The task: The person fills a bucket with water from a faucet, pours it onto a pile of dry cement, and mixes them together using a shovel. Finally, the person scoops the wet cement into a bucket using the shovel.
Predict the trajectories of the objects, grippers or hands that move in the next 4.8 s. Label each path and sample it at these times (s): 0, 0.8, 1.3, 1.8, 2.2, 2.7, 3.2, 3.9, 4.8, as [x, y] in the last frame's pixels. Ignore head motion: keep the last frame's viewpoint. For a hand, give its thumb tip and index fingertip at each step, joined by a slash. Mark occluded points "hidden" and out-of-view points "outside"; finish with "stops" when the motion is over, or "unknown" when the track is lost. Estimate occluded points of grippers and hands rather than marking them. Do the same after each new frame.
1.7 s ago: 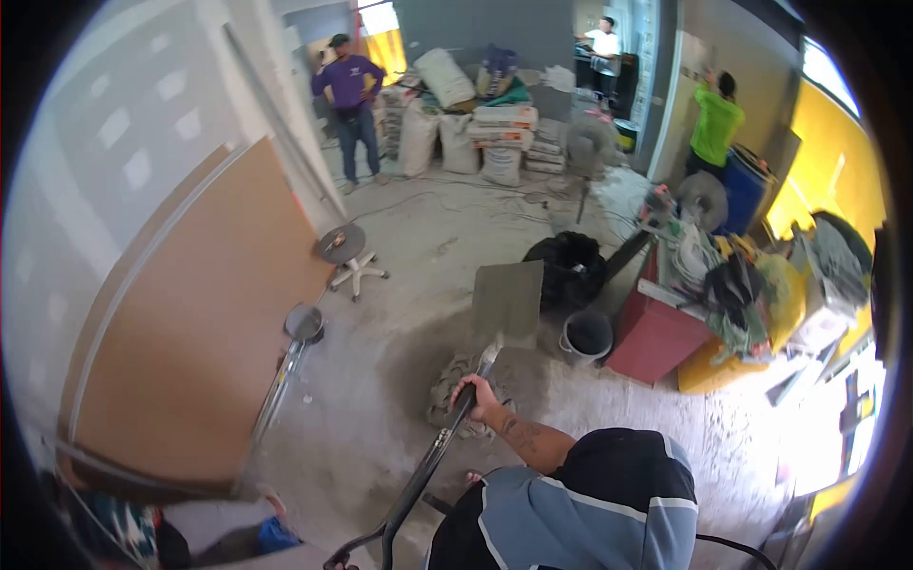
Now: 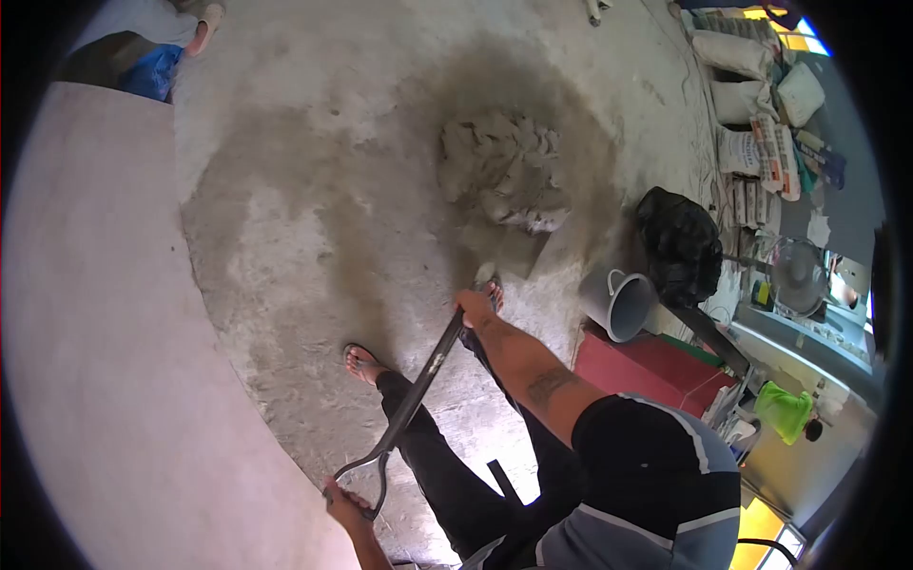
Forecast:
metal shovel with black handle: [451, 335] [471, 281] [451, 252] [392, 213] [428, 175] [547, 142] [547, 119] [646, 75] [564, 93]
left hand: [327, 475]/[343, 488] [358, 437]/[360, 450] [271, 431]/[282, 456] [129, 308]/[126, 333] [191, 210]/[180, 239] [391, 42]/[361, 58] outside outside outside
right hand: [466, 303]/[465, 303] [483, 234]/[504, 230] [454, 218]/[476, 223] [416, 196]/[435, 211] [465, 161]/[481, 174] [555, 154]/[566, 172] [527, 136]/[528, 158] [590, 101]/[583, 102] [621, 37]/[627, 73]

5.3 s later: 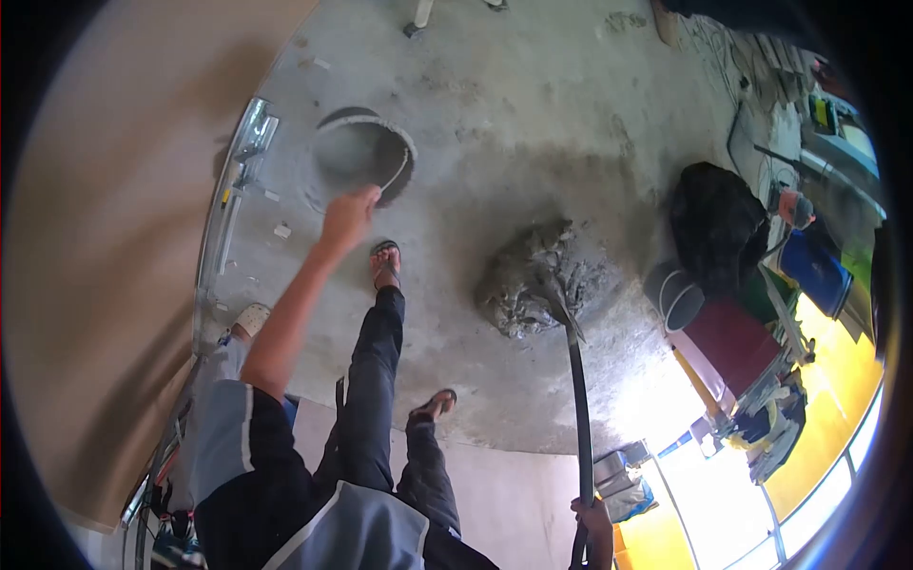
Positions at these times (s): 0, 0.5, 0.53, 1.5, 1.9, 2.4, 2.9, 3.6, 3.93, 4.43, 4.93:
metal shovel with black handle: [576, 368] [582, 371] [583, 373] [556, 519] [546, 520] [578, 532] [599, 525] [595, 513] [587, 506] [582, 490] [596, 525]
cement-stained bucket: [359, 161] [433, 236] [435, 239] [441, 274] stops
left hand: [373, 193]/[373, 191] [402, 218]/[398, 213] [404, 223]/[398, 215] [536, 547]/[549, 528] [544, 525]/[539, 517] [583, 534]/[582, 525] [585, 531]/[581, 529] [574, 523]/[570, 519] [565, 517]/[563, 513] [551, 502]/[550, 501] [586, 528]/[582, 524]
right hand: [574, 503]/[576, 501] [584, 505]/[586, 502] [584, 504]/[587, 502] [558, 505]/[551, 502] [539, 520]/[531, 516] [607, 534]/[608, 524] [665, 569]/[670, 564] outside outside outside [628, 479]/[637, 467]

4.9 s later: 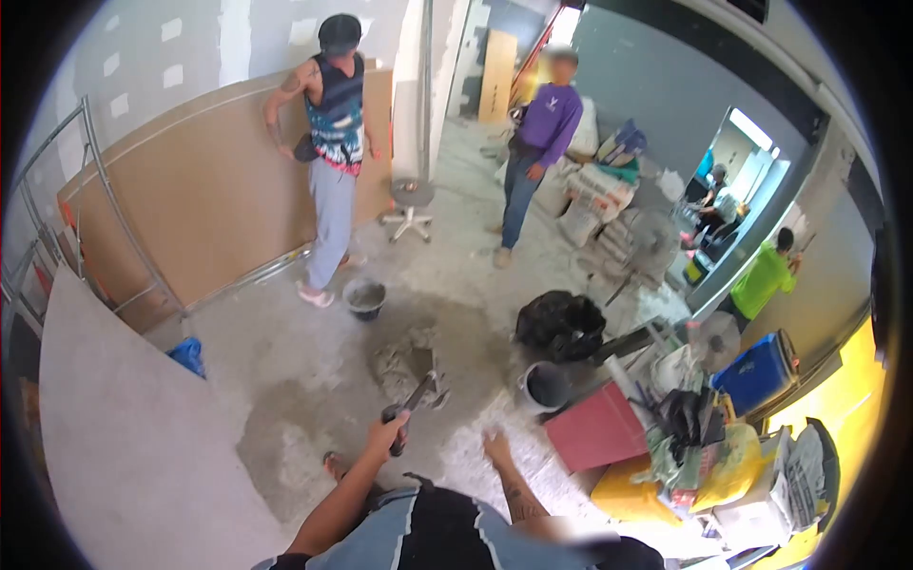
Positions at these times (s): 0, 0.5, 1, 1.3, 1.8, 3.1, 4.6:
metal shovel with black handle: [418, 393] [416, 386] [374, 377] [363, 368] [395, 356] [345, 411] [328, 366]
left hand: [404, 412]/[401, 422] [422, 401]/[418, 410] [373, 398]/[368, 406] [360, 394]/[357, 401] [393, 305]/[381, 319] [263, 435]/[271, 448] [246, 415]/[255, 426]
right hand: [485, 433]/[498, 427] [499, 520]/[497, 522] [421, 475]/[421, 487] [393, 458]/[398, 476] [418, 404]/[396, 416] [344, 412]/[346, 415] [345, 358]/[343, 358]

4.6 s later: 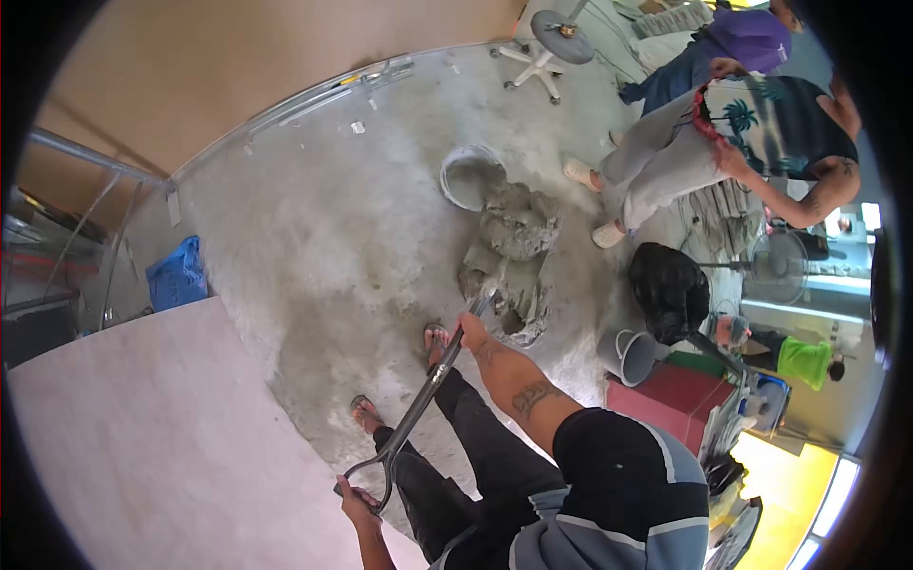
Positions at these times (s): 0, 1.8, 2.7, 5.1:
metal shovel with black handle: [448, 359] [349, 412] [421, 420] [621, 311]
left hand: [337, 476]/[358, 492] [259, 506]/[274, 523] [309, 519]/[321, 530] [773, 470]/[778, 451]
right hand: [457, 315]/[456, 317] [360, 378]/[361, 381] [429, 393]/[431, 392] [533, 538]/[529, 538]

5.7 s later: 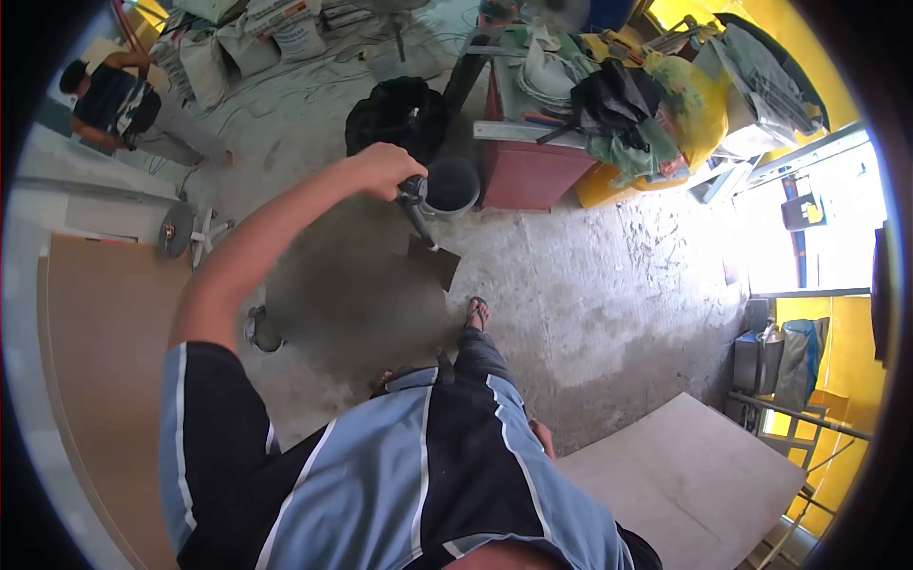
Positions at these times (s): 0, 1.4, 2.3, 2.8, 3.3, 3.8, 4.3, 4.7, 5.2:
metal shovel with black handle: [419, 225] [456, 210] stops
cement-stained bucket: [264, 328] [264, 328] [264, 328] [265, 328] [277, 333] [246, 329] [212, 319] [200, 270] [211, 140]
left hand: [398, 182]/[409, 175] [320, 471]/[326, 472] [227, 361]/[229, 364] [256, 324]/[258, 330] [270, 325]/[272, 332] [235, 324]/[232, 328] [199, 323]/[196, 321] [188, 268]/[187, 270] [198, 125]/[195, 127]
right hand: [532, 414]/[533, 414] [463, 280]/[464, 281] [263, 393]/[277, 360] [250, 403]/[271, 382] [252, 404]/[274, 388] [308, 404]/[319, 407] [417, 305]/[416, 314] [414, 54]/[431, 42] outside

